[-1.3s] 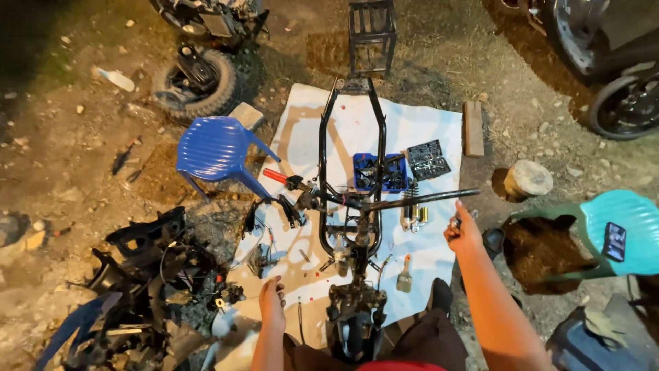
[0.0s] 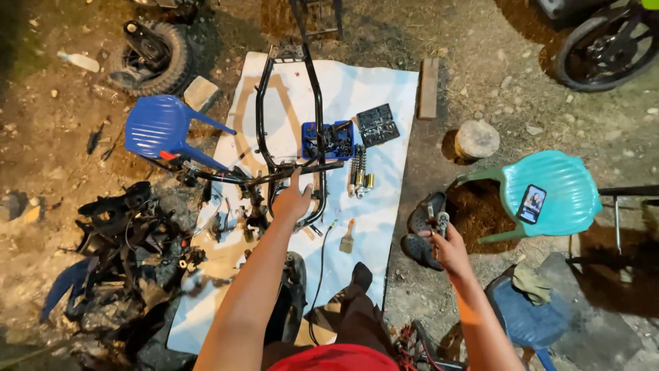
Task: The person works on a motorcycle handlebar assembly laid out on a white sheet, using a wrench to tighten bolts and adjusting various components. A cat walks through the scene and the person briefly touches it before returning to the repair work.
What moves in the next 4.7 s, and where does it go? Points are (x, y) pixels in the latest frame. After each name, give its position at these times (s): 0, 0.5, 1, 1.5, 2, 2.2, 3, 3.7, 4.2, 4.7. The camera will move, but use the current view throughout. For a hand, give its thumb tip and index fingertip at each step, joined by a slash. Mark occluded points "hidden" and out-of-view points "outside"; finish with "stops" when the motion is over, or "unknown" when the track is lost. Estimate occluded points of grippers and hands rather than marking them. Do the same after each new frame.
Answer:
ratchet wrench and pliers bunch: (439, 225) (411, 216) (374, 205) (353, 175) (369, 126) (375, 100) (357, 92) (393, 118) (382, 121) (383, 102)
slim metal socket wrench: hidden hidden (324, 216) (304, 178) (320, 129) (327, 115) (341, 109) (351, 124) (355, 124) (353, 117)
left hand: (311, 186)/(298, 168) (319, 191)/(308, 172) (315, 207)/(323, 192) (307, 180)/(313, 168) (322, 132)/(326, 122) (320, 106)/(330, 103) (351, 103)/(332, 97) (356, 119)/(349, 117) (355, 123)/(351, 120) (356, 115)/(351, 113)
right hand: (431, 233)/(429, 221) (407, 227)/(402, 218) (373, 222)/(365, 192) (347, 198)/(349, 170) (375, 137)/(369, 134) (382, 106)/(379, 106) (351, 99)/(348, 97) (388, 122)/(389, 126) (379, 114)/(379, 118) (381, 94)/(382, 102)

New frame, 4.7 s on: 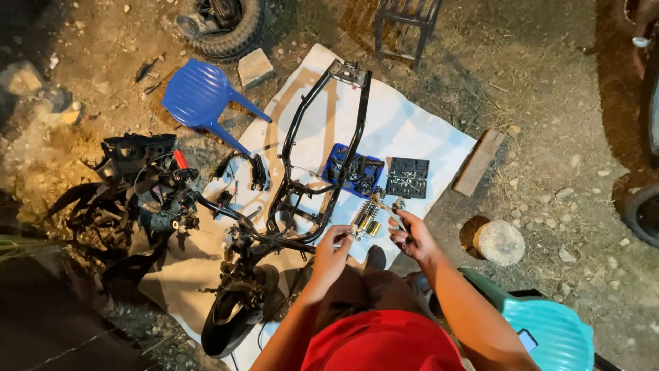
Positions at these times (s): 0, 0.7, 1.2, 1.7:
ratchet wrench and pliers bunch: (396, 218) (385, 241) (391, 238) (398, 242)
slim metal socket wrench: (349, 234) (354, 217) (331, 181) hidden
left hand: (352, 236)/(351, 227) (343, 202)/(353, 204) (328, 186)/(329, 185) (326, 198)/(330, 199)
right hand: (400, 209)/(396, 218) (383, 225)/(375, 236) (392, 221)/(381, 228) (399, 226)/(392, 231)

